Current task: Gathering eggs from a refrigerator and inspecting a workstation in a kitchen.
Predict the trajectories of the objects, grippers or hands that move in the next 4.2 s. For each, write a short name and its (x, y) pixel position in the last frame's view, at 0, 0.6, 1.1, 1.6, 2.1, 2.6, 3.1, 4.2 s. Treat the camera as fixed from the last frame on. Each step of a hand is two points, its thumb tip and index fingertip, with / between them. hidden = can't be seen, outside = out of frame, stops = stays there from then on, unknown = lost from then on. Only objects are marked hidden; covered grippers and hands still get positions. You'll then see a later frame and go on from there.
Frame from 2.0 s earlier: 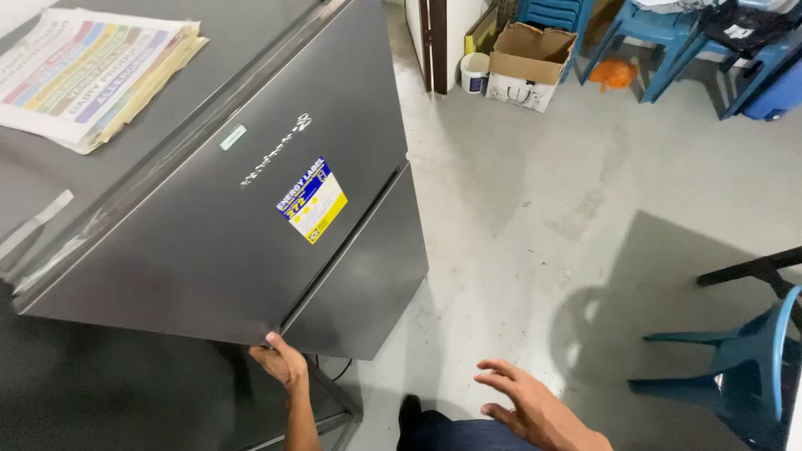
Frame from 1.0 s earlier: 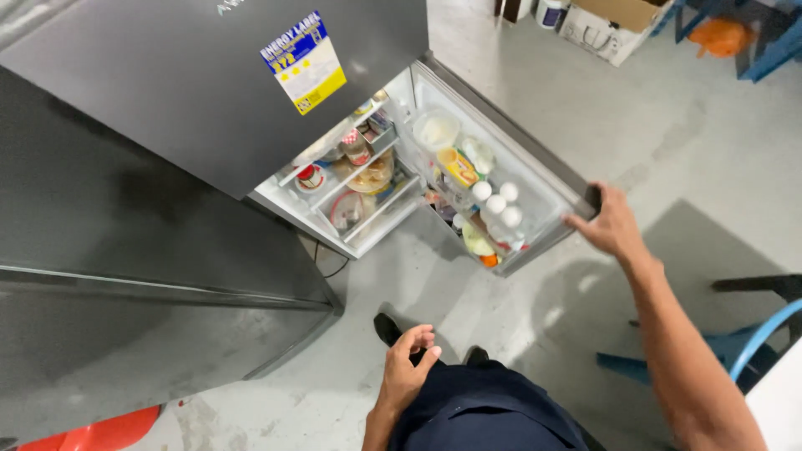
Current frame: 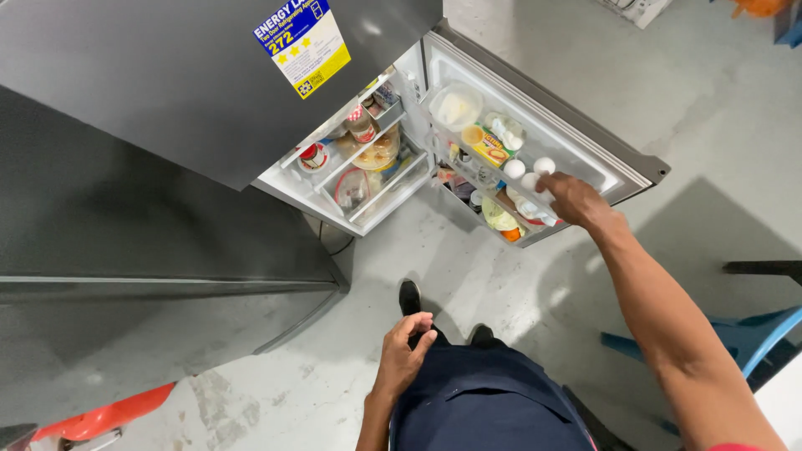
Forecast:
grey lower refrigerator door: (533, 135) (533, 135) (533, 135) (533, 135) (533, 135) (530, 141) (490, 160) (480, 156)
white egg: (546, 192) (541, 243) (464, 347) (406, 388) (408, 412) (494, 449) outside outside
left hand: (435, 332)/(430, 315) (468, 272)/(470, 257) (448, 318)/(451, 318) (405, 347)/(415, 353) (407, 367)/(415, 381) (469, 387)/(481, 403) (440, 402)/(453, 415) (291, 430)/(298, 448)
right hand: (558, 205)/(541, 190) (519, 270)/(526, 243) (541, 259)/(540, 232) (563, 191)/(535, 165) (563, 179)/(545, 161) (621, 166)/(635, 156) (550, 236)/(568, 208) (469, 238)/(462, 223)

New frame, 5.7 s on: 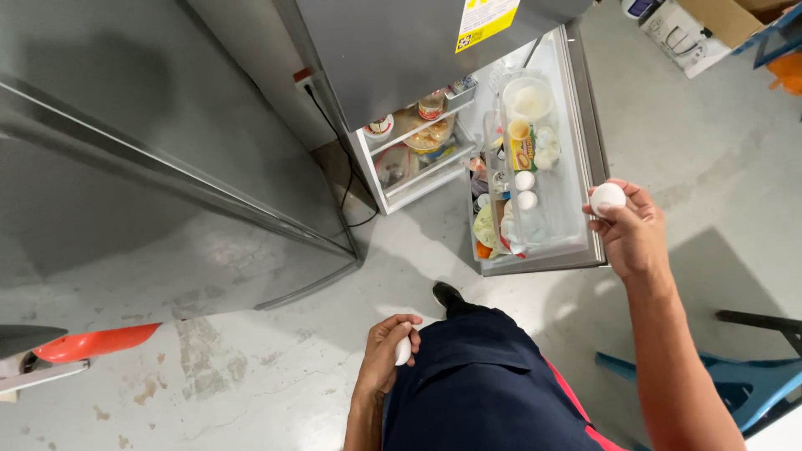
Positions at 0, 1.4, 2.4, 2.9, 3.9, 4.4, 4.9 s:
grey lower refrigerator door: (555, 153) (555, 153) (555, 153) (555, 153) (560, 164) (554, 167) (580, 178)
white egg: (402, 350) (409, 358) (387, 373) (382, 382) (499, 422) outside outside
white egg: (608, 199) (535, 229) (533, 219) (536, 219) hidden hidden hidden
left hand: (408, 322)/(421, 321) (407, 324)/(423, 335) (389, 339)/(403, 351) (386, 350)/(399, 355) (496, 391)/(501, 375) outside/(546, 430) outside/(544, 431)
right hand: (608, 205)/(611, 183) (534, 236)/(546, 229) (536, 226)/(544, 212) (542, 229)/(550, 223) (541, 227)/(535, 228) (524, 216)/(519, 210) (534, 217)/(534, 216)

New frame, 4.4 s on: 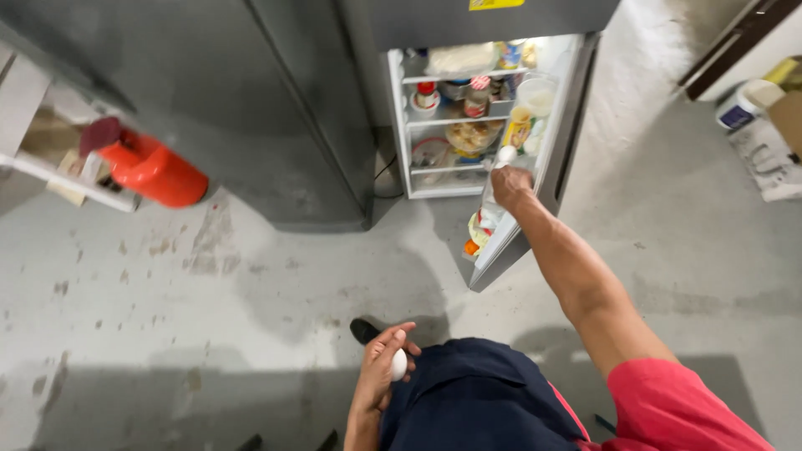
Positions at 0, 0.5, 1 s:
white egg: (399, 365) (404, 369) (472, 223)
left hand: (403, 332)/(415, 326) (405, 339)/(415, 331) (482, 237)/(476, 207)
right hand: (501, 187)/(500, 183) (502, 177)/(503, 179) (535, 200)/(562, 177)

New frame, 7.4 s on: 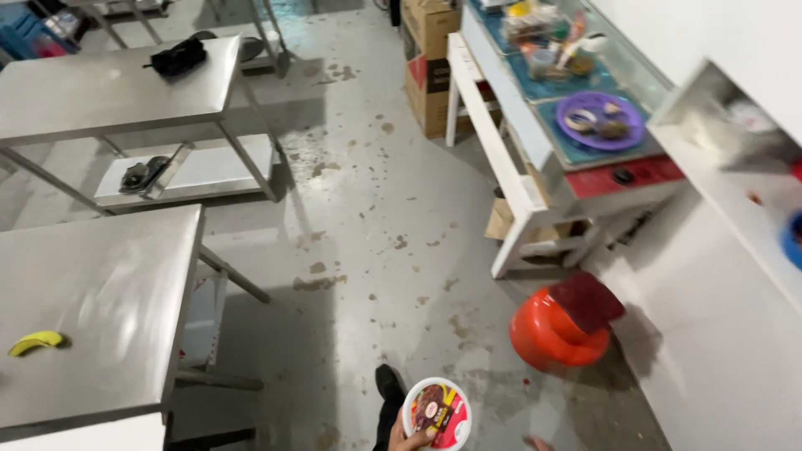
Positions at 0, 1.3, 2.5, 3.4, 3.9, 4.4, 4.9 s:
white plastic burger patty tub: (436, 417) (332, 108) outside outside outside outside outside
round tub lid with red label: (437, 413) (326, 90) outside outside outside outside outside
left hand: (431, 432)/(426, 395) (310, 100)/(333, 101) outside outside outside outside outside
right hand: outside/(518, 421) (318, 67)/(318, 63) outside outside outside outside outside

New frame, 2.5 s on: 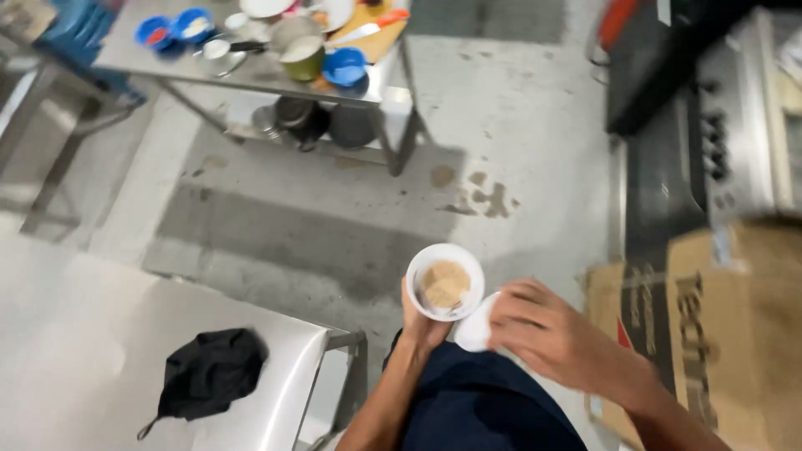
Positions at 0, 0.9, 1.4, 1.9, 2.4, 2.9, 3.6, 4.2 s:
white plastic burger patty tub: (445, 283) (480, 11) outside outside outside outside (737, 6) (796, 79)
round tub lid with red label: (484, 323) (513, 16) outside outside outside outside (737, 8) (799, 81)
left hand: (425, 268)/(447, 262) outside outside outside outside outside outside outside
right hand: (494, 349)/(493, 333) (523, 29)/(533, 8) outside outside outside outside outside/(758, 14) (771, 74)/outside

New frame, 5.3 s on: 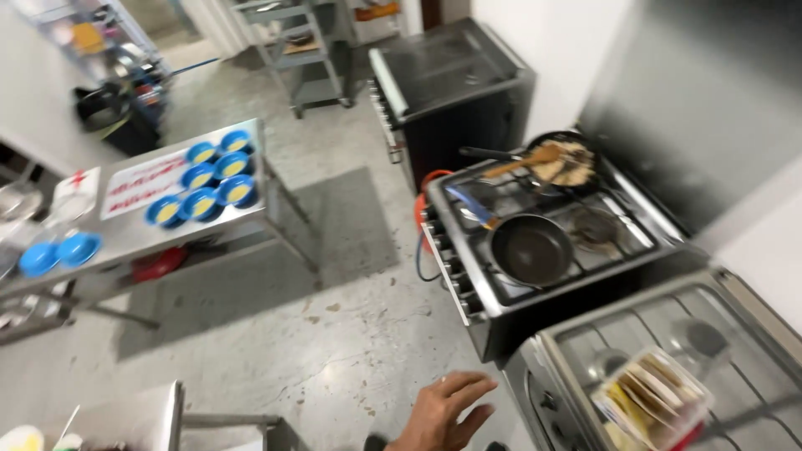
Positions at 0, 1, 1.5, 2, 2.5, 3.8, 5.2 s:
left hand: (492, 406)/(496, 383) (179, 433)/(212, 403) (62, 411)/(80, 392) (128, 328)/(126, 316) (81, 359)/(112, 333) outside outside
right hand: (582, 441)/(624, 406) (195, 411)/(194, 364) (234, 367)/(234, 360) (141, 280)/(109, 323) (101, 381)/(71, 359) (209, 379)/(211, 380) outside

